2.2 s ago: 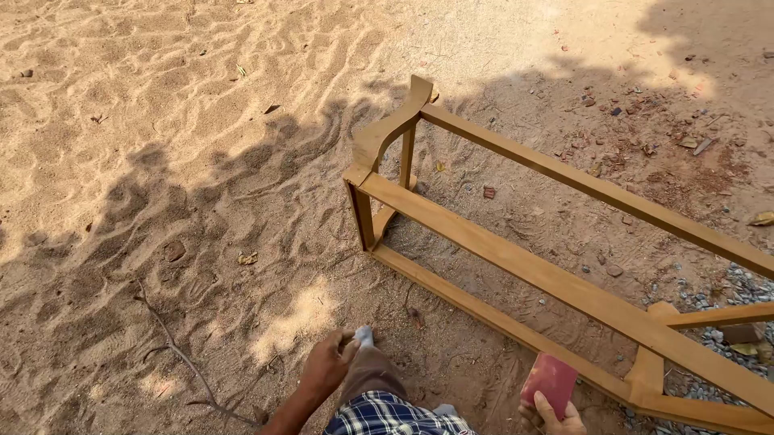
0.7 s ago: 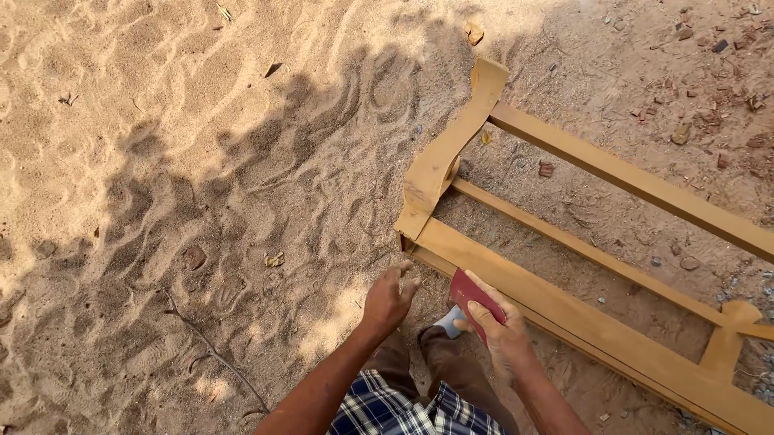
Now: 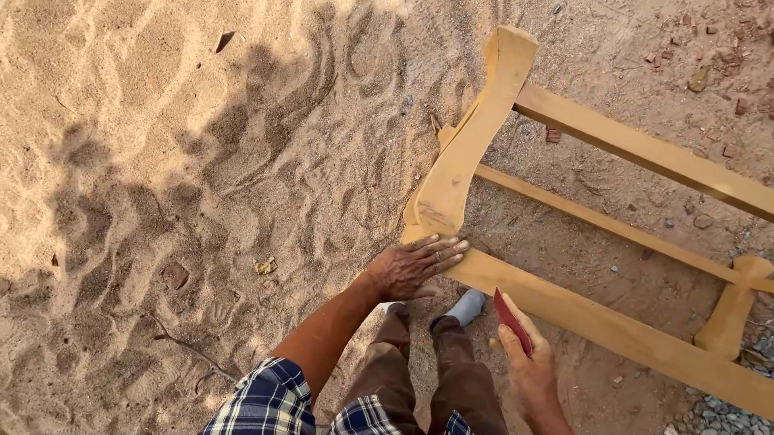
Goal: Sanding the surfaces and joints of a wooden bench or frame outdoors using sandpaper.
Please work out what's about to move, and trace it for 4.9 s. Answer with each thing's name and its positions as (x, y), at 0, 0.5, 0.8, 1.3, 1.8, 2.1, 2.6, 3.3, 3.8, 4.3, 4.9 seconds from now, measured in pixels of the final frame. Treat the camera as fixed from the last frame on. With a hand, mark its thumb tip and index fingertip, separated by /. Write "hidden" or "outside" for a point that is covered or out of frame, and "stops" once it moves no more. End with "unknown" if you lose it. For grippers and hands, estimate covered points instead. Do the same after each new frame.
dark red folded sandpaper: (512, 321) (483, 293) (454, 281) (448, 277) (483, 293) (484, 297) (451, 250) (443, 253) (448, 273) (442, 264) (442, 261)
left hand: (441, 299)/(460, 253) (400, 191)/(381, 162) (513, 187)/(478, 134) (501, 182)/(476, 135) (496, 185)/(470, 138) (519, 184)/(510, 133) (520, 190)/(505, 160) (520, 194)/(506, 163) (522, 197)/(506, 165) (523, 200)/(508, 165) (525, 200)/(512, 164)
right hand: (504, 329)/(506, 300) (466, 304)/(473, 273) (431, 295)/(440, 263) (428, 297)/(435, 266) (497, 297)/(501, 271) (477, 292)/(485, 275) (432, 271)/(441, 245) (427, 278)/(436, 252) (429, 291)/(437, 265) (421, 287)/(434, 262) (429, 282)/(440, 257)

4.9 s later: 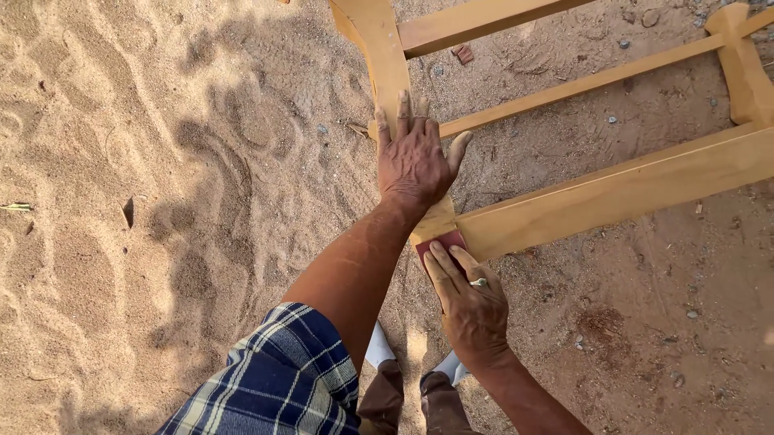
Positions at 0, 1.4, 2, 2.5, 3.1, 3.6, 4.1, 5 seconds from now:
dark red folded sandpaper: (443, 253) (457, 266) (456, 273) (431, 255) (436, 255) (450, 268) (436, 246) (491, 257)
left hand: (468, 136)/(432, 115) (461, 130)/(409, 96) (457, 129)/(405, 98) (462, 133)/(407, 96) (463, 132)/(409, 98) (461, 132)/(406, 99) (463, 136)/(411, 100) (465, 136)/(414, 98)
right hand: (448, 282)/(436, 251) (455, 297)/(442, 269) (456, 298)/(442, 270) (431, 286)/(424, 256) (437, 288)/(428, 258) (448, 295)/(438, 264) (442, 280)/(430, 252) (500, 272)/(498, 246)

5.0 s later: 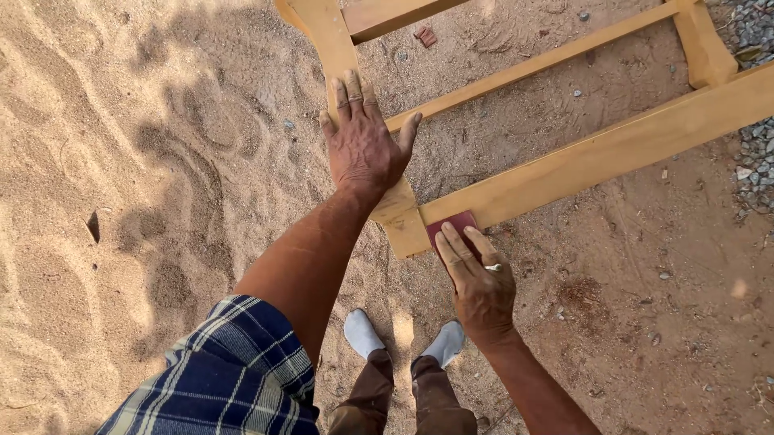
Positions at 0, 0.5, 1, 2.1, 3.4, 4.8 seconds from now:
dark red folded sandpaper: (453, 233) (492, 222) (493, 210) (458, 229) (456, 215) (433, 202)
right hand: (464, 247)/(458, 221) (480, 252)/(480, 219) (470, 251)/(461, 227) (471, 251)/(468, 223) (445, 240)/(435, 210) (438, 242)/(432, 211)

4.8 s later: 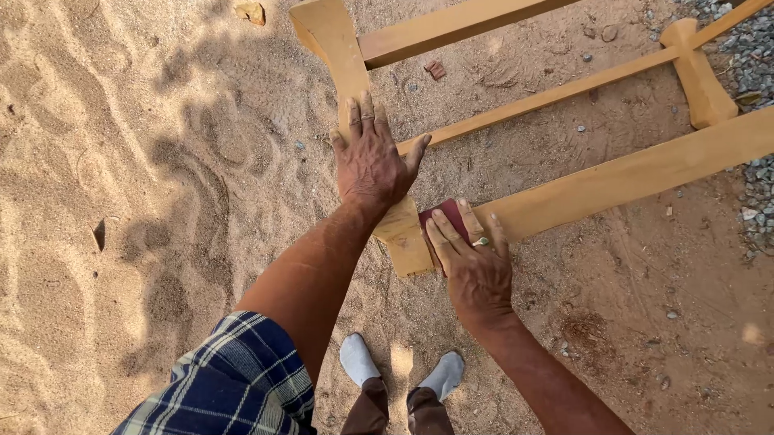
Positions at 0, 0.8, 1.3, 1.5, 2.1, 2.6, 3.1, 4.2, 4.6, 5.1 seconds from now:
dark red folded sandpaper: (444, 224) (505, 248) (466, 231) (473, 235) (445, 234) (444, 269) (439, 239) (445, 256) (456, 273) (434, 233)
right hand: (447, 263)/(442, 232) (504, 251)/(520, 230) (438, 239)/(453, 237) (443, 242)/(502, 216) (434, 230)/(462, 228) (434, 245)/(456, 253) (434, 238)/(456, 240) (433, 244)/(451, 246) (437, 242)/(460, 238) (440, 222)/(455, 232)

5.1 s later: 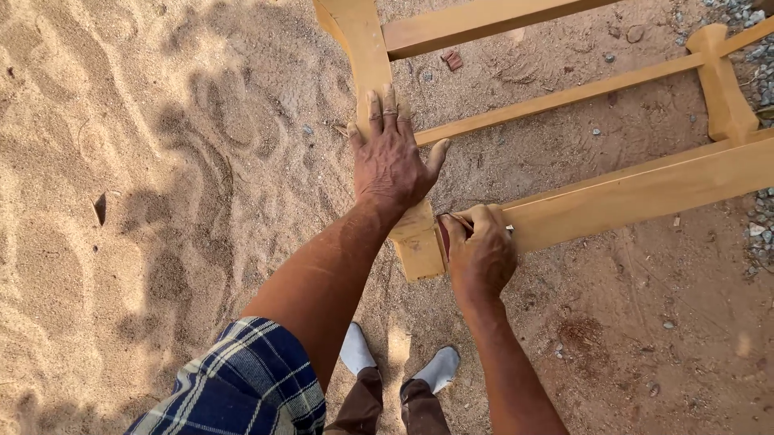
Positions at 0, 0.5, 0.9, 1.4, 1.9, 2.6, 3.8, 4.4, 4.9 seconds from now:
dark red folded sandpaper: (449, 236) (455, 260) (467, 242) (472, 238) (476, 238) (458, 248) (453, 263) (444, 236) (458, 264)
right hand: (456, 224)/(471, 235) (448, 236)/(464, 239) (446, 221)/(466, 225) (452, 222)/(467, 222) (454, 224)/(473, 229) (450, 226)/(464, 222) (447, 236)/(461, 235) (441, 233)/(456, 234) (444, 243)/(458, 246)

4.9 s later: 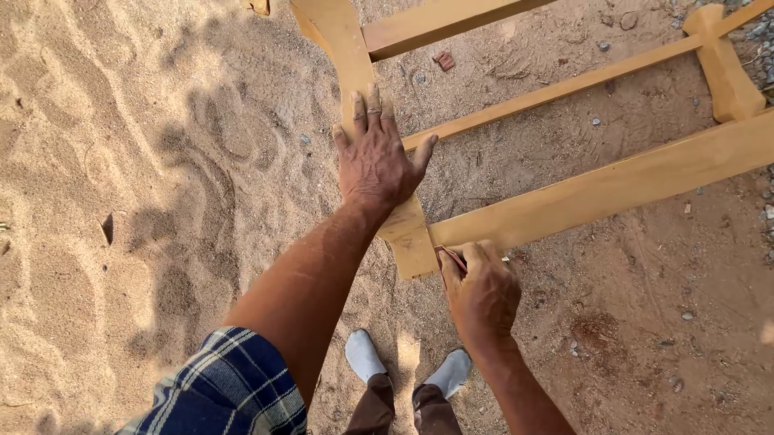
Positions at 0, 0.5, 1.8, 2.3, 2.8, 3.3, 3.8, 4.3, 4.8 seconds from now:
dark red folded sandpaper: (451, 261) (436, 231) (437, 228) (446, 267) (433, 225) (441, 281) (521, 355) (540, 368) (539, 366)
left hand: (430, 134)/(380, 96) (430, 137)/(382, 97) (433, 137)/(385, 99) (427, 132)/(378, 91) (424, 137)/(377, 99) (421, 131)/(370, 95) (416, 134)/(375, 99) (495, 281)/(444, 234) (505, 267)/(443, 227)
right hand: (436, 240)/(451, 243) (432, 230)/(446, 233) (432, 230)/(445, 232) (429, 244)/(444, 247) (425, 234)/(441, 236) (428, 245)/(443, 247) (493, 323)/(505, 317) (533, 354)/(536, 355) (537, 346)/(537, 347)

